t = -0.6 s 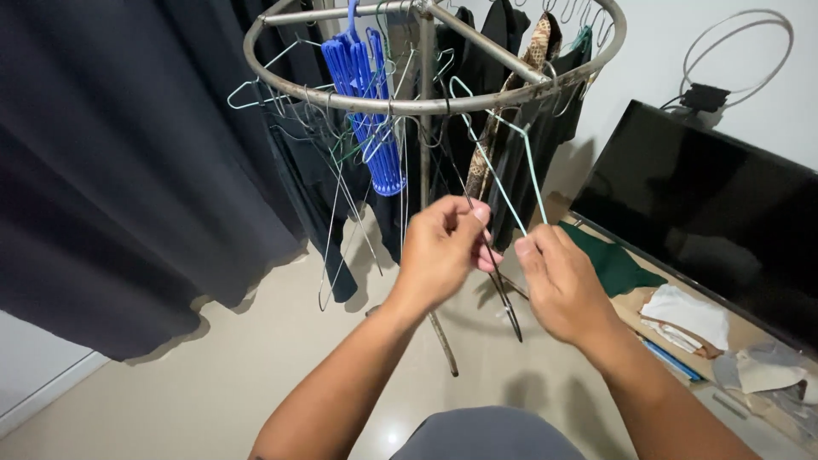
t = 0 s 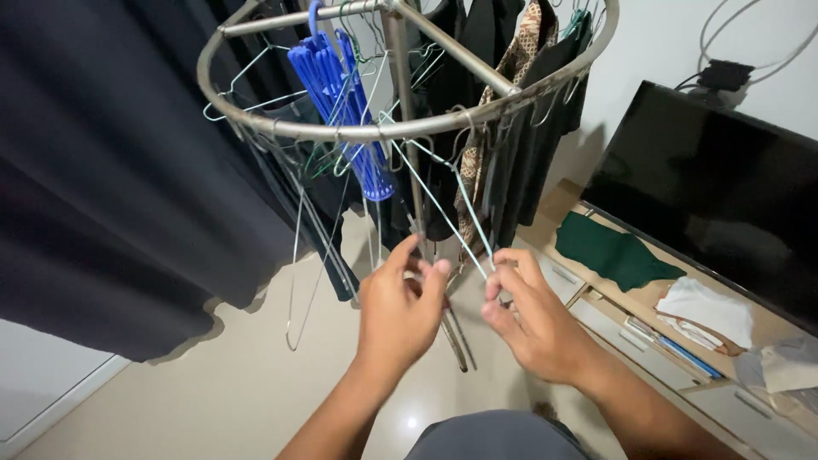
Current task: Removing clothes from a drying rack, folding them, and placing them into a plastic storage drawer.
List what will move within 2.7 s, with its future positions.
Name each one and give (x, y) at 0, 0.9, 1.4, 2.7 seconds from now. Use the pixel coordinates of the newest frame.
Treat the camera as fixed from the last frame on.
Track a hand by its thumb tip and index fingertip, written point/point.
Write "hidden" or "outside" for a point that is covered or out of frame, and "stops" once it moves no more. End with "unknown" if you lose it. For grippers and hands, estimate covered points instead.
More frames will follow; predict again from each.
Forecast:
round metal drying rack: (406, 121) (439, 106) (398, 137) (409, 141)
mint green wire hanger: (447, 198) (516, 173) stops
dark gray shirt: (532, 141) (532, 141) (521, 191) (607, 327)
left hand: (441, 263)/(424, 237) (492, 154)/(470, 117) (314, 173)/(307, 187) (503, 299)/(497, 303)
right hand: (488, 301)/(492, 306) (589, 69)/(593, 51) (573, 88)/(581, 95) (680, 302)/(690, 305)

